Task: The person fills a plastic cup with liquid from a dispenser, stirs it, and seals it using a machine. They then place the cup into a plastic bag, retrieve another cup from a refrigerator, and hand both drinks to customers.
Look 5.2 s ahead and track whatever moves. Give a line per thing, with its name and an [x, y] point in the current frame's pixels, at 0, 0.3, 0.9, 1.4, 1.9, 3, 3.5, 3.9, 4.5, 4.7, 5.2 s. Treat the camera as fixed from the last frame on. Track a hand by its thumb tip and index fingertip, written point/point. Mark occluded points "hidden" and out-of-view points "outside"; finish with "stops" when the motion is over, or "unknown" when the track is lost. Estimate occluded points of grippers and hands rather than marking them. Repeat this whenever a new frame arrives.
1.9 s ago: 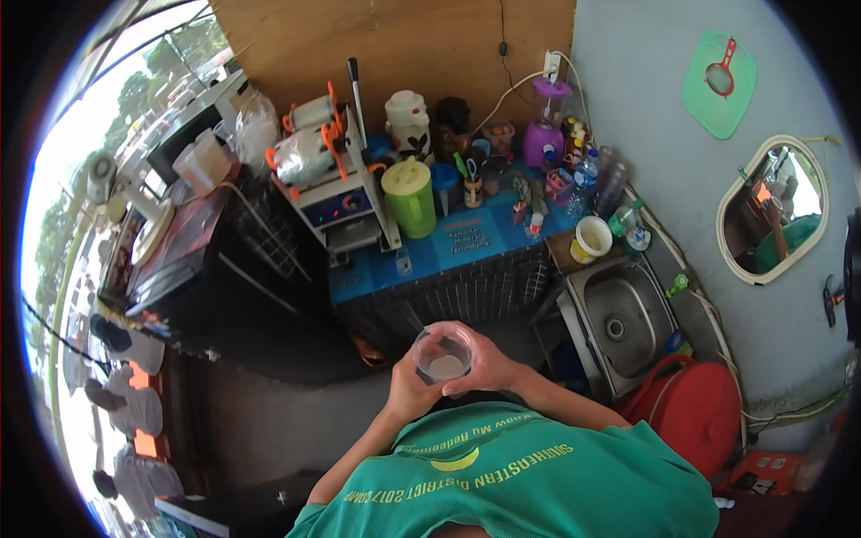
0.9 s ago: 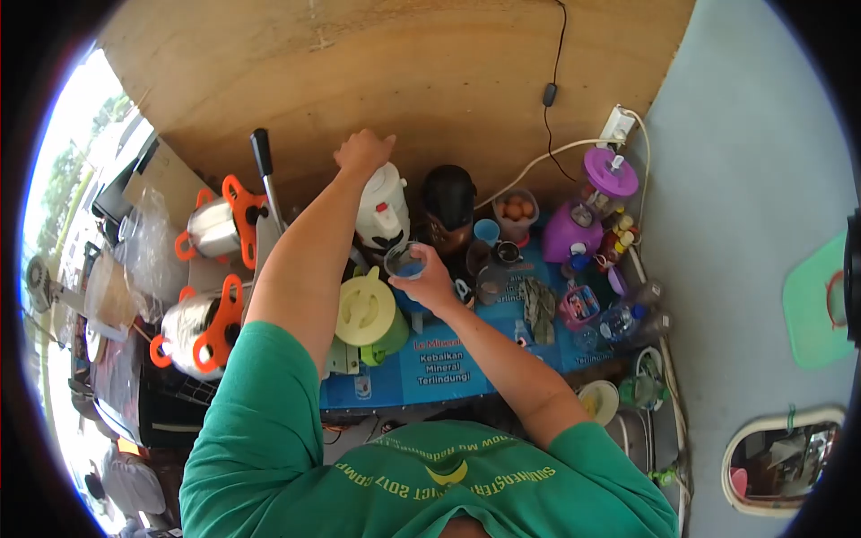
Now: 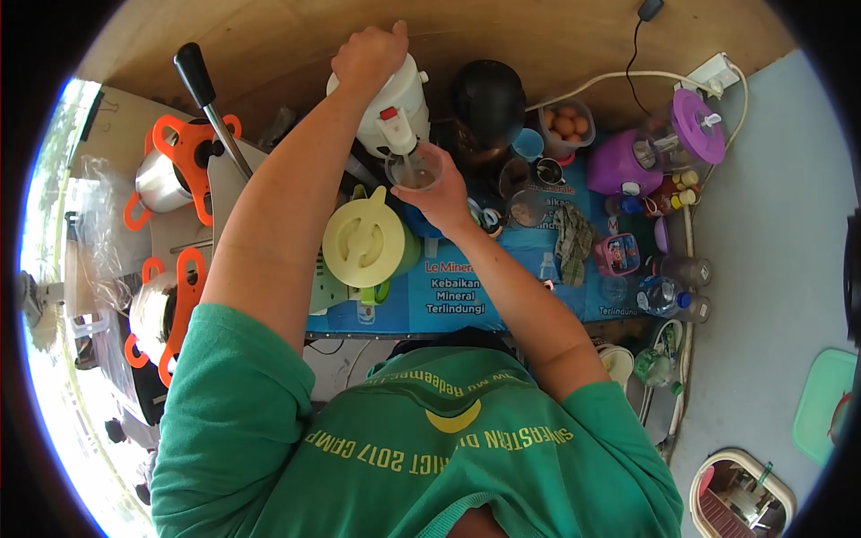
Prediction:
clear plastic cup: [414, 168] [415, 174] [410, 173] [415, 169] [414, 177] [416, 172] [417, 174] [418, 174] [416, 194] [417, 221] [486, 309]
left hand: [404, 22]/[378, 42] [400, 23]/[379, 44] [410, 11]/[380, 26] [422, 11]/[380, 33] [407, 19]/[375, 48] [407, 16]/[376, 35] [405, 21]/[376, 47] [409, 17]/[379, 34] outside/[383, 4] outside [518, 213]/[517, 210]
right hand: [393, 187]/[422, 143] [393, 193]/[422, 149] [391, 192]/[424, 147] [395, 192]/[427, 147] [395, 196]/[425, 153] [391, 192]/[420, 149] [394, 192]/[424, 151] [396, 194]/[430, 152] [396, 214]/[430, 169] [397, 245]/[428, 194] [469, 327]/[496, 286]

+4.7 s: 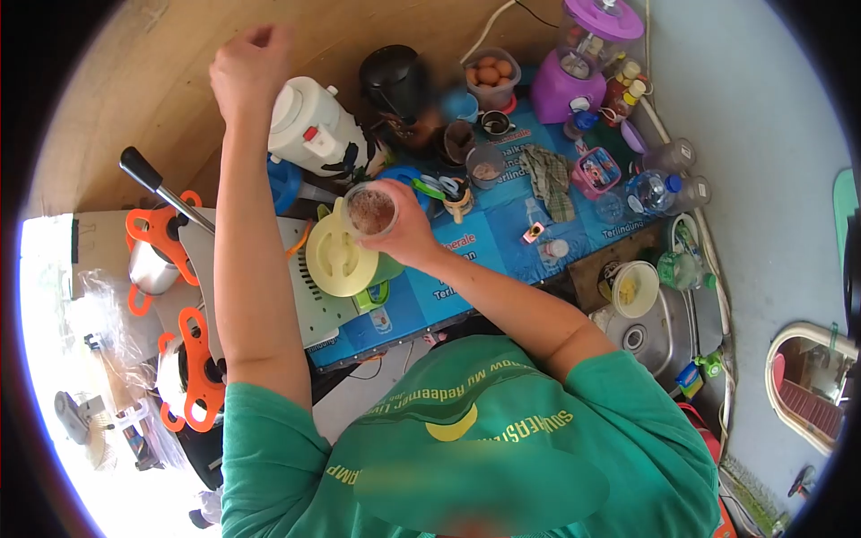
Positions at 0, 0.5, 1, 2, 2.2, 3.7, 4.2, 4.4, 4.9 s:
clear plastic cup: [370, 211] [476, 270] [499, 274] [481, 262] [484, 264] [483, 265] [482, 266] [470, 283] [422, 438]
left hand: [286, 24]/[277, 32] [470, 169]/[469, 166] [451, 175]/[451, 177] [439, 174]/[442, 170] [470, 183]/[474, 178] [468, 274]/[468, 274] [473, 269]/[472, 267] [460, 303]/[462, 299] [417, 464]/[413, 465]
right hand: [360, 240]/[369, 183] [466, 294]/[476, 244] [491, 296]/[497, 250] [474, 285]/[478, 242] [477, 286]/[481, 243] [479, 285]/[481, 242] [472, 286]/[471, 245] [463, 306]/[460, 265] [424, 456]/[390, 430]

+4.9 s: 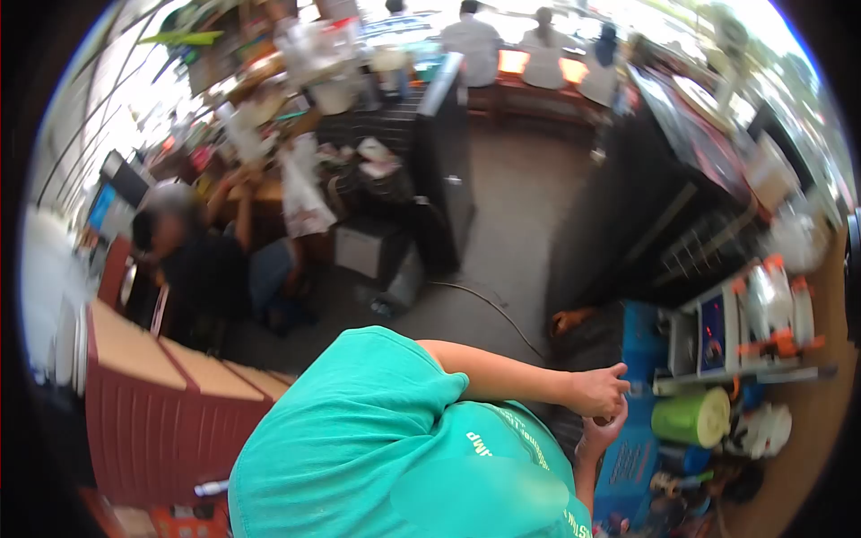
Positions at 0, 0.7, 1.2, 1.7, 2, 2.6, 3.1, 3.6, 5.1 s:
clear plastic cup: [604, 417] [490, 308] [520, 278] [553, 264] [555, 264] [529, 260] [524, 251] [533, 243] [582, 283]
long metal spoon: hidden hidden [515, 275] [557, 259] [563, 259] [535, 251] [525, 242] [539, 232] [585, 273]
left hand: [601, 410]/[604, 406] [473, 303]/[473, 303] [525, 243]/[515, 245] [567, 225]/[555, 227] [571, 222]/[558, 221] [547, 223]/[532, 216] [540, 213]/[521, 204] [552, 203]/[538, 190] [601, 243]/[589, 234]
right hand: [583, 405]/[620, 391] [460, 311]/[499, 276] [491, 283]/[530, 241] [520, 262]/[558, 219] [522, 260]/[564, 215] [493, 252]/[539, 211] [481, 244]/[533, 200] [491, 235]/[549, 192] [547, 276]/[600, 237]

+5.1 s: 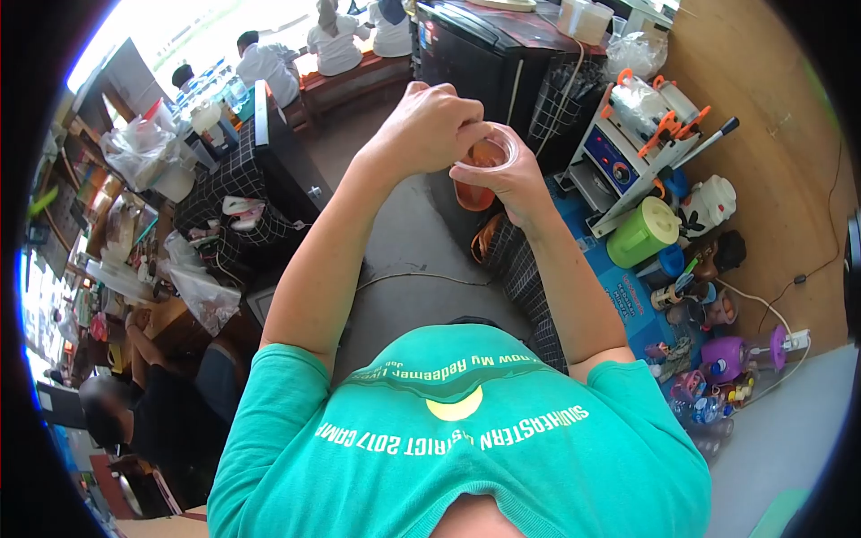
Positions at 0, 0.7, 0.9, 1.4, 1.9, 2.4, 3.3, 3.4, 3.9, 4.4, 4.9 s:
clear plastic cup: [484, 163] [604, 262] [622, 278] [631, 275] [630, 281] [633, 284] [628, 282] stops
long metal spoon: [482, 153] hidden hidden hidden hidden hidden [627, 281] [626, 280] hidden hidden hidden
left hand: [480, 122]/[465, 124] [609, 245]/[605, 244] [629, 263]/[627, 260] [636, 269]/[634, 269] [637, 271]/[633, 271] [638, 273]/[633, 272] [639, 271]/[631, 269] [638, 269]/[628, 265] [579, 211]/[562, 206] [219, 101]/[215, 111] [157, 107]/[152, 106]
right hand: [455, 172]/[474, 124] [581, 269]/[605, 241] [602, 282]/[622, 261] [614, 278]/[630, 264] [613, 285]/[631, 270] [617, 290]/[637, 278] [618, 289]/[631, 286] [618, 289]/[631, 287] [618, 292]/[620, 289] [586, 269]/[592, 270] [479, 244]/[488, 248]

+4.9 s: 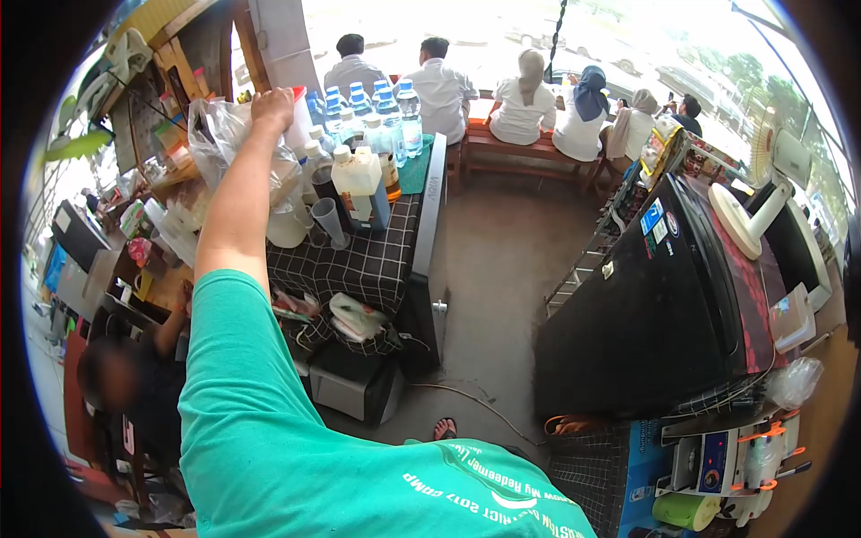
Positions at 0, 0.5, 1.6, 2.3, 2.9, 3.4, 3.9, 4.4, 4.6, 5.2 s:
long metal spoon: hidden hidden hidden hidden [652, 533] [652, 533] outside outside [672, 537] outside
translucent white plastic container: [299, 121] [298, 97] [608, 513] outside outside outside outside outside stops
red plastic lid: [292, 94] [292, 61] [606, 507] outside [646, 511] stops
left hand: [292, 102]/[285, 94] [286, 79]/[281, 67] [625, 493]/[632, 473] outside [653, 500]/[641, 500] [654, 508]/[655, 490] outside outside [679, 537]/[678, 535] outside
right hand: [570, 478]/[574, 479] [558, 488]/[560, 493] [617, 502]/[620, 493] outside outside outside outside outside outside outside

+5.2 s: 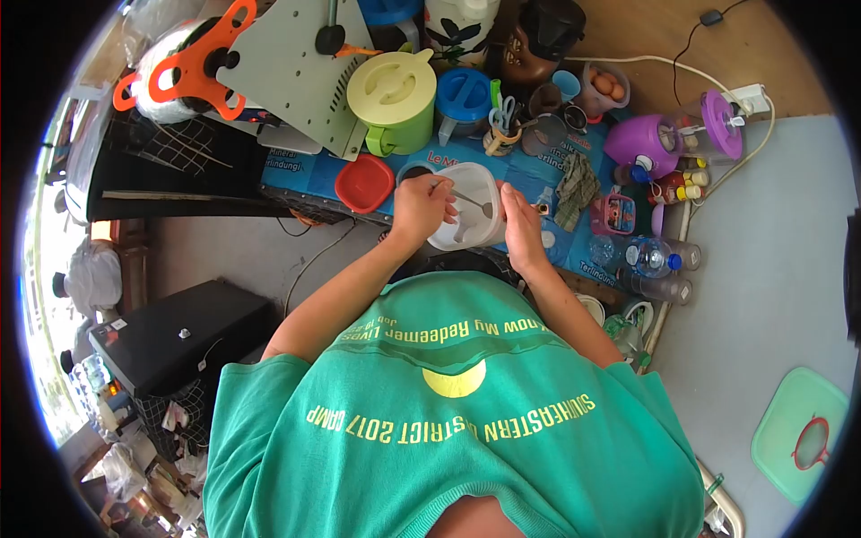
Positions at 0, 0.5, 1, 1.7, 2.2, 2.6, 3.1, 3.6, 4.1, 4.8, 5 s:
long metal spoon: [467, 199] [465, 203] [446, 194] [385, 181] hidden hidden hidden hidden hidden hidden hidden
translucent white plastic container: [468, 207] [455, 203] [463, 200] [479, 199] [487, 187] stops
red plastic lid: [365, 184] [365, 184] [365, 184] [365, 184] [365, 184] [365, 184] [365, 184] [360, 173] [417, 248] [493, 192] [495, 188]
left hand: [449, 180]/[452, 183] [452, 182]/[453, 185] [414, 173]/[422, 179] [366, 170]/[370, 171] [423, 181]/[420, 183] [426, 173]/[420, 176] stops
right hand: [506, 183]/[486, 185] [508, 177]/[488, 196] [527, 175]/[495, 190] [528, 188]/[503, 180] [525, 200]/[515, 180] [519, 213]/[506, 209] [399, 232]/[405, 248] [368, 203]/[364, 213] [436, 262]/[436, 275] [491, 225]/[497, 243] [472, 212]/[519, 167]

